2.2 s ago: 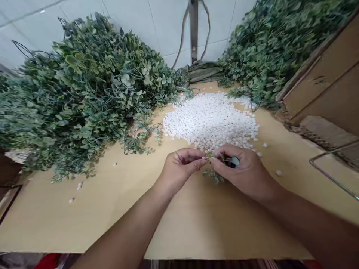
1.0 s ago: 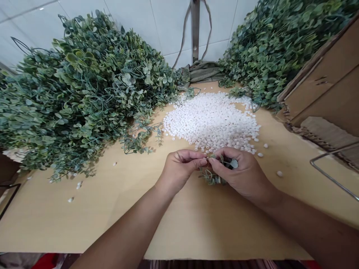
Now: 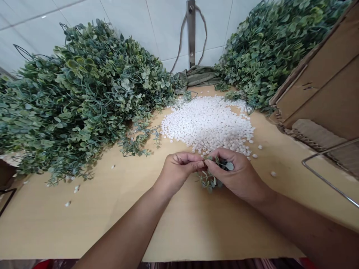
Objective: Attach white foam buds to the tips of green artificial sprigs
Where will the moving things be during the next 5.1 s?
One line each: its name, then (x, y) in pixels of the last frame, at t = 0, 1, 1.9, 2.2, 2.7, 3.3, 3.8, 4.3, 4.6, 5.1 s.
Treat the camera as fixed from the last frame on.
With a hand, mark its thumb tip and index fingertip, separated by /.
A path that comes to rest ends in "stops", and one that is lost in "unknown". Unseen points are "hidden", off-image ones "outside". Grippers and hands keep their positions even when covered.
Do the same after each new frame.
green artificial sprig: (214, 173) (213, 166) (209, 160) (212, 161) (211, 160) (213, 166) stops
left hand: (212, 163)/(203, 162) (205, 155)/(203, 154) (194, 156)/(193, 156) (191, 157)/(197, 150) (188, 154)/(194, 153) (210, 161)/(205, 153) (210, 161)/(204, 157) stops
right hand: (207, 162)/(209, 168) (208, 155)/(211, 161) (208, 160)/(206, 165) (209, 158)/(215, 167) (210, 158)/(219, 167) (208, 160)/(211, 168) (208, 161)/(216, 171) (210, 160)/(212, 169) stops

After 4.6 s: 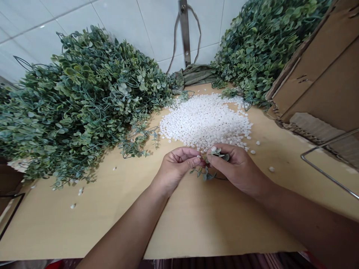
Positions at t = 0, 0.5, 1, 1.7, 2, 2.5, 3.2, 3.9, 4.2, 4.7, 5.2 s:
green artificial sprig: (209, 164) (209, 165) (206, 166) (213, 160) (224, 182) (208, 181) (213, 184) (215, 182) stops
white foam bud: (213, 149) (213, 150) (209, 152) (220, 140) (239, 181) hidden hidden hidden hidden hidden hidden
white foam bud: (199, 157) (200, 158) (198, 157) (209, 152) (224, 192) (201, 196) (205, 198) (205, 199) (205, 195) stops
left hand: (205, 160)/(200, 156) (207, 161)/(200, 157) (206, 160)/(199, 158) (204, 172)/(203, 165) (200, 173)/(203, 168) (204, 164)/(201, 157) (169, 142)/(172, 142) (196, 153)/(197, 150) (200, 156)/(198, 151) (201, 159)/(198, 153) (204, 162)/(199, 157)
right hand: (207, 157)/(209, 166) (205, 159)/(210, 167) (203, 160)/(207, 167) (213, 146)/(209, 155) (216, 159)/(213, 169) (201, 167)/(199, 166) (199, 162)/(205, 170) (202, 159)/(200, 169) (201, 160)/(197, 168) (205, 162)/(203, 170) (205, 162)/(204, 169)

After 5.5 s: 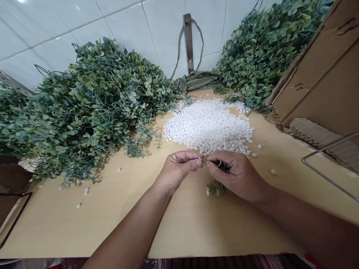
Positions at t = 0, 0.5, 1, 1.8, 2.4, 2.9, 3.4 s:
green artificial sprig: (218, 180) (217, 180) (216, 182) (216, 180) (310, 223) outside hidden
left hand: (206, 161)/(201, 159) (206, 162)/(202, 157) (208, 163)/(202, 160) (209, 164)/(204, 161) (213, 166)/(208, 166) (219, 171)/(210, 166) (222, 174)/(211, 168)
right hand: (210, 165)/(207, 171) (209, 164)/(208, 170) (208, 165)/(207, 174) (205, 164)/(207, 172) (279, 226)/(279, 227) outside (316, 236)/(310, 230)

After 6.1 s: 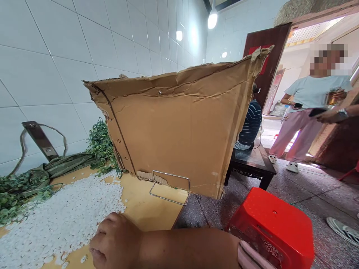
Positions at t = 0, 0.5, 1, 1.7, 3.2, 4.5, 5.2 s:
green artificial sprig: hidden hidden outside outside (124, 223) (109, 261) (110, 266)
right hand: (91, 258)/(96, 251) (90, 255)/(98, 253) outside outside (103, 213)/(112, 221) outside outside

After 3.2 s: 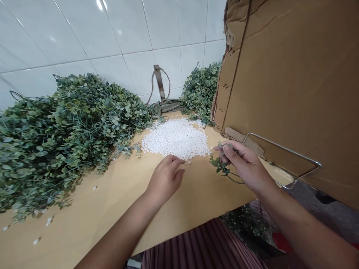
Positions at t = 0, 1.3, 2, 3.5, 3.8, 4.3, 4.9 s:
green artificial sprig: (224, 164) (197, 176) (198, 178) (197, 179) (201, 174) (194, 186) (197, 179)
white foam bud: hidden (184, 167) (186, 168) (191, 167) (203, 159) (192, 187) (191, 180)
left hand: (181, 169)/(186, 163) (185, 166)/(185, 166) (187, 168)/(187, 166) (188, 166)/(188, 163) (196, 171)/(198, 168) (204, 189)/(198, 175) (203, 182)/(194, 170)
right hand: (225, 146)/(220, 156) (189, 170)/(190, 175) (191, 172)/(195, 177) (192, 169)/(191, 174) (204, 161)/(201, 163) (196, 182)/(187, 188) (193, 171)/(196, 173)

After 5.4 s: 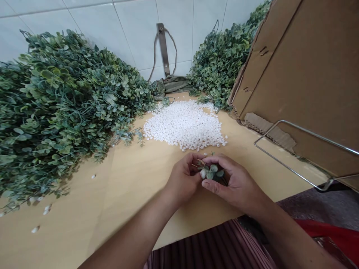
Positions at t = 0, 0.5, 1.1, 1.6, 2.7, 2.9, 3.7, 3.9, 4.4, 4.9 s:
green artificial sprig: (212, 172) (210, 164) (219, 164) (223, 165) (227, 167) (227, 167) (229, 168) (229, 168) (228, 169) (225, 169)
white foam bud: (203, 173) (201, 158) (208, 154) (213, 156) (222, 157) (221, 158) (223, 158) (224, 158) (222, 159) (217, 163)
left hand: (210, 177)/(206, 162) (215, 172)/(206, 163) (186, 155)/(188, 152) (187, 158)/(191, 159) (211, 165)/(206, 163) (211, 167)/(206, 163) (211, 167)/(206, 164) (212, 167)/(206, 164) (213, 168)/(207, 164) (215, 170)/(206, 168)
right hand: (201, 181)/(201, 164) (206, 171)/(204, 166) (211, 166)/(209, 166) (212, 166)/(210, 168) (212, 167)/(211, 171) (211, 168)/(212, 174) (212, 167)/(212, 172) (212, 167)/(212, 173) (212, 168)/(212, 173) (212, 170)/(219, 176)

